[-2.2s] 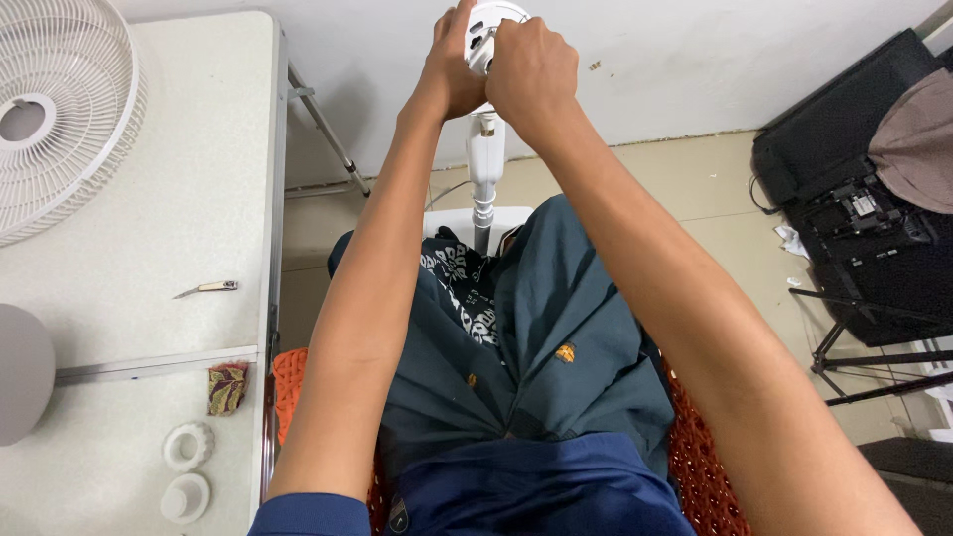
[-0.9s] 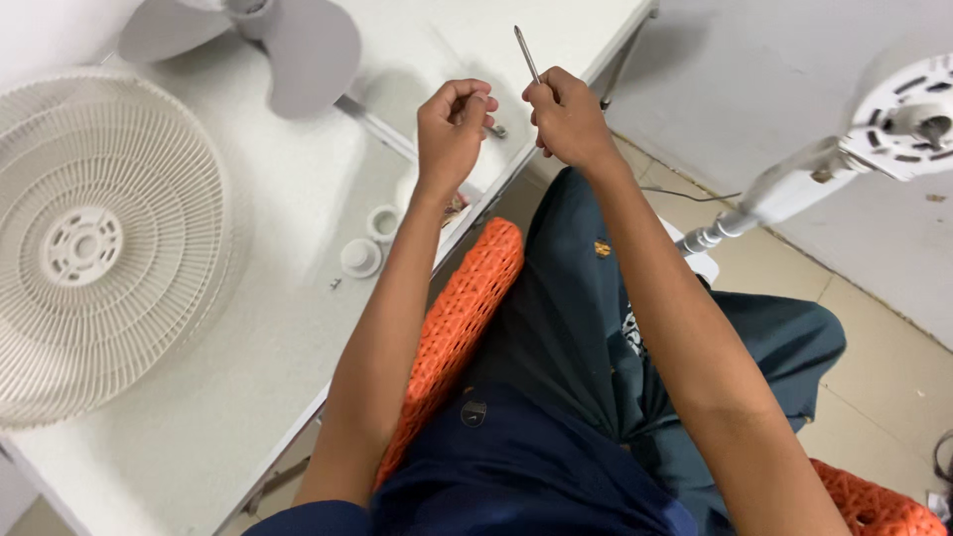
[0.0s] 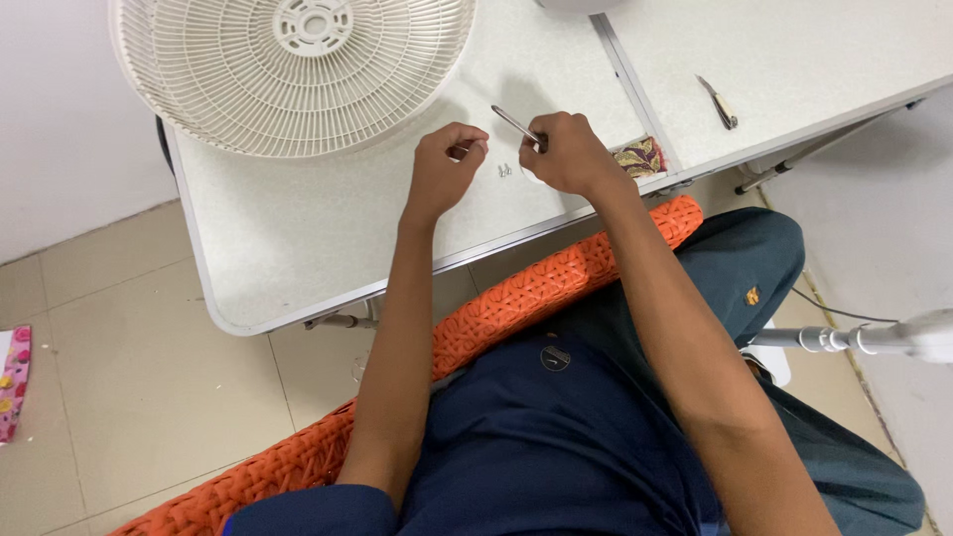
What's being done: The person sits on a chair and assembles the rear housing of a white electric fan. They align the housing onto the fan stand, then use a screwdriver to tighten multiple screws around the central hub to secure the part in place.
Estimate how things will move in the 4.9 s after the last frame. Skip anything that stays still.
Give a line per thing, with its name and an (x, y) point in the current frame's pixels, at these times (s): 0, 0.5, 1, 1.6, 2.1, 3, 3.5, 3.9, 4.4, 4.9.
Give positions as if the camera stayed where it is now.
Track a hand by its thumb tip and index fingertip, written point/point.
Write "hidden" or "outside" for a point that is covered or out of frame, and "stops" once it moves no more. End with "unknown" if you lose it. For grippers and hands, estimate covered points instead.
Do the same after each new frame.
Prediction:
screwdriver with amber handle: (526, 132) (530, 140) (505, 164) (562, 132) (857, 180) outside outside outside outside outside
small metal screw: (508, 170) (508, 170) hidden hidden (808, 170) hidden hidden hidden hidden outside
left hand: (482, 145)/(485, 139) (487, 147)/(491, 137) (500, 184)/(499, 165) (532, 143)/(533, 133) (806, 175)/(810, 168) outside outside outside outside outside
right hand: (526, 151)/(534, 154) (527, 159)/(522, 149) (510, 178)/(509, 169) (550, 145)/(551, 139) (827, 174)/(818, 175) outside outside outside outside outside

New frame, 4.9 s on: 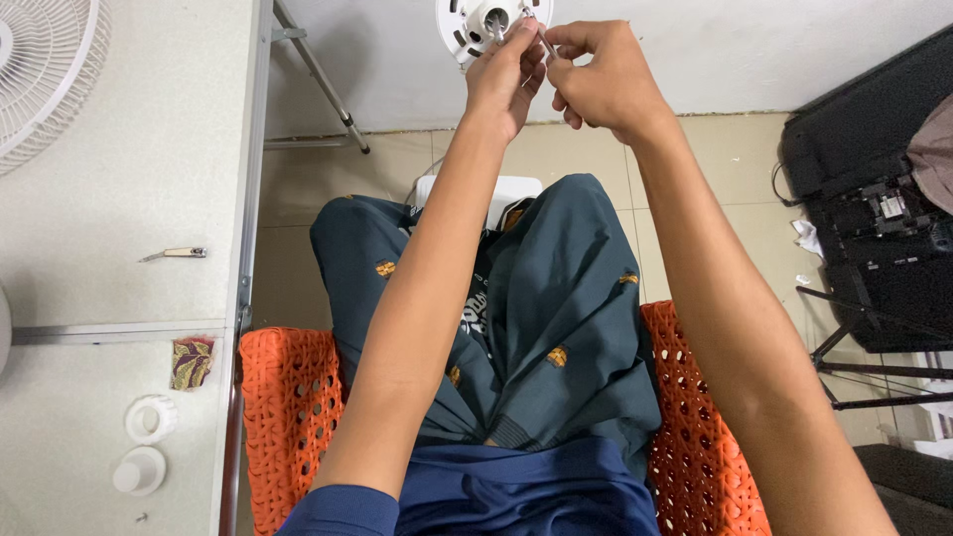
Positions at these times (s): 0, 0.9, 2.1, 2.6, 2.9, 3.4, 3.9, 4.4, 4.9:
screwdriver with amber handle: (554, 54) (544, 35) (548, 35) (558, 45) (560, 40) (547, 26) (526, 32) (541, 37) (548, 38)
left hand: (528, 24)/(532, 23) (531, 34)/(548, 39) (528, 24)/(561, 26) (508, 41)/(486, 32) (514, 26)/(516, 2) (508, 21)/(512, 7) (504, 28)/(512, 16) stops
right hand: (562, 69)/(548, 41) (561, 49)/(541, 44) (544, 56)/(558, 33) (558, 60)/(574, 46) (564, 62)/(575, 37) (550, 44)/(565, 19) (522, 37)/(551, 18) (539, 53)/(562, 33) (554, 57)/(573, 25)

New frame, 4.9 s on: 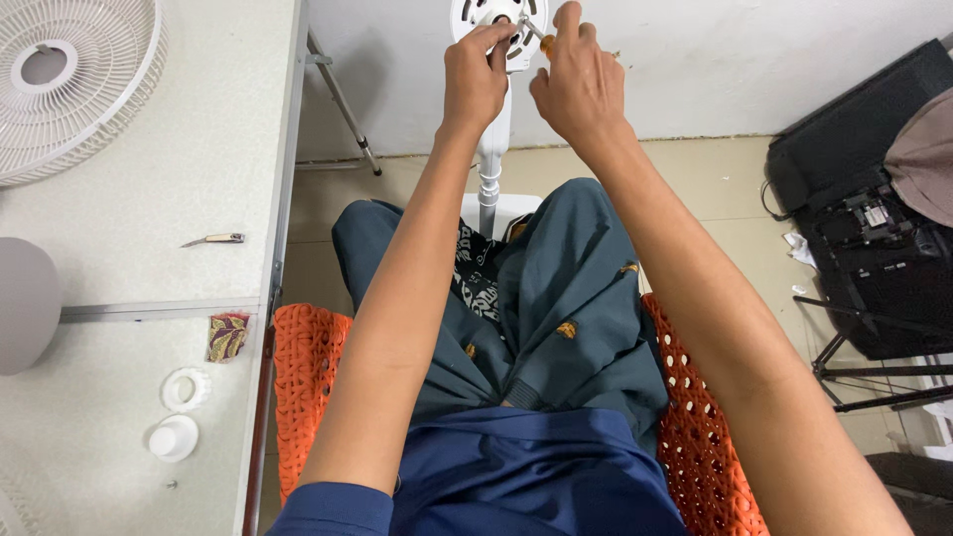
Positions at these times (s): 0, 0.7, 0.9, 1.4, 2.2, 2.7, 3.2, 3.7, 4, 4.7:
right hand: (552, 59)/(568, 31) (532, 55)/(560, 34) (538, 45)/(563, 40) (542, 40)/(564, 25) (540, 57)/(545, 23) (540, 60)/(553, 22) (552, 62)/(549, 28) (539, 47)/(555, 27) (544, 51)/(548, 29) (535, 54)/(545, 17)

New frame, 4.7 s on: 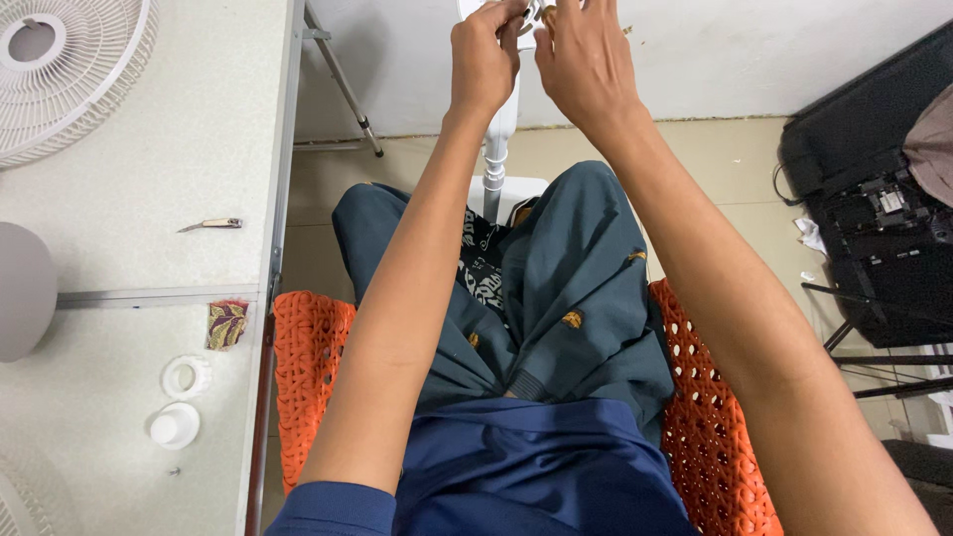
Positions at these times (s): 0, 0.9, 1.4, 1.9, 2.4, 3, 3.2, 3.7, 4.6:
left hand: (516, 18)/(523, 2) (515, 10)/outside (518, 15)/outside (515, 14)/outside (518, 15)/(525, 1) (519, 5)/outside (526, 1)/(523, 8) (528, 15)/(520, 18) (525, 12)/(515, 22)
right hand: (545, 34)/outside (540, 38)/(559, 3) (552, 39)/outside (549, 36)/(570, 5) (552, 37)/(571, 24) (561, 44)/(565, 27) (565, 48)/(568, 24) (563, 38)/(570, 37) (574, 41)/(571, 31)

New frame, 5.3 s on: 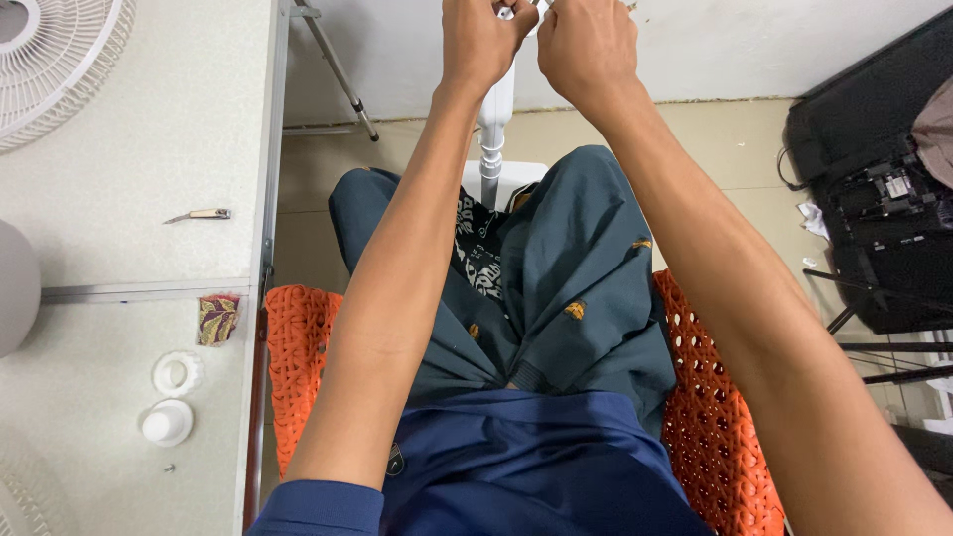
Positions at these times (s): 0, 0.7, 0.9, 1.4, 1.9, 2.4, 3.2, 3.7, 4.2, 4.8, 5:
screwdriver with amber handle: hidden (549, 4) (554, 4) outside outside (382, 20) (9, 393) (22, 436) (35, 445) (23, 437) (39, 362)
small metal screw: (170, 467) (170, 467) (170, 467) (170, 467) (170, 467) (170, 467) (170, 467) (125, 479) (76, 492) hidden hidden
left hand: (526, 12)/(504, 16) (534, 11)/(520, 16) (530, 15)/(515, 19) (529, 14)/(516, 15) outside (351, 39)/(361, 46) outside (65, 509)/(29, 509) (77, 491)/(66, 485) (4, 468)/(18, 450) (16, 381)/(11, 364)
right hand: (557, 15)/(561, 19) (578, 42)/(579, 24) (577, 43)/(581, 18) (558, 28)/(564, 18) outside/(617, 2) (371, 26)/(388, 35) (30, 415)/(40, 405) (42, 456)/(49, 445) (56, 462)/(62, 452) (41, 449)/(24, 438) (61, 370)/(18, 350)

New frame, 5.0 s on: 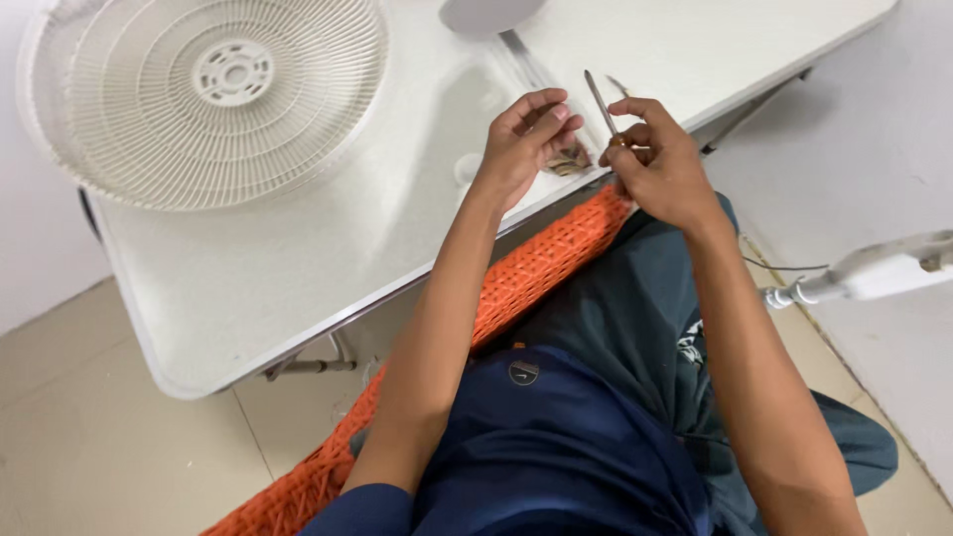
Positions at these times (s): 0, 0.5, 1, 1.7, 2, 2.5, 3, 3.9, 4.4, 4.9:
screwdriver with amber handle: (614, 131) (878, 240) outside outside outside outside outside outside outside outside
left hand: (558, 113)/(562, 102) (833, 176)/(838, 169) outside outside outside outside outside outside outside outside
right hand: (618, 150)/(614, 112) (874, 258)/(876, 221) outside outside outside outside outside outside outside outside

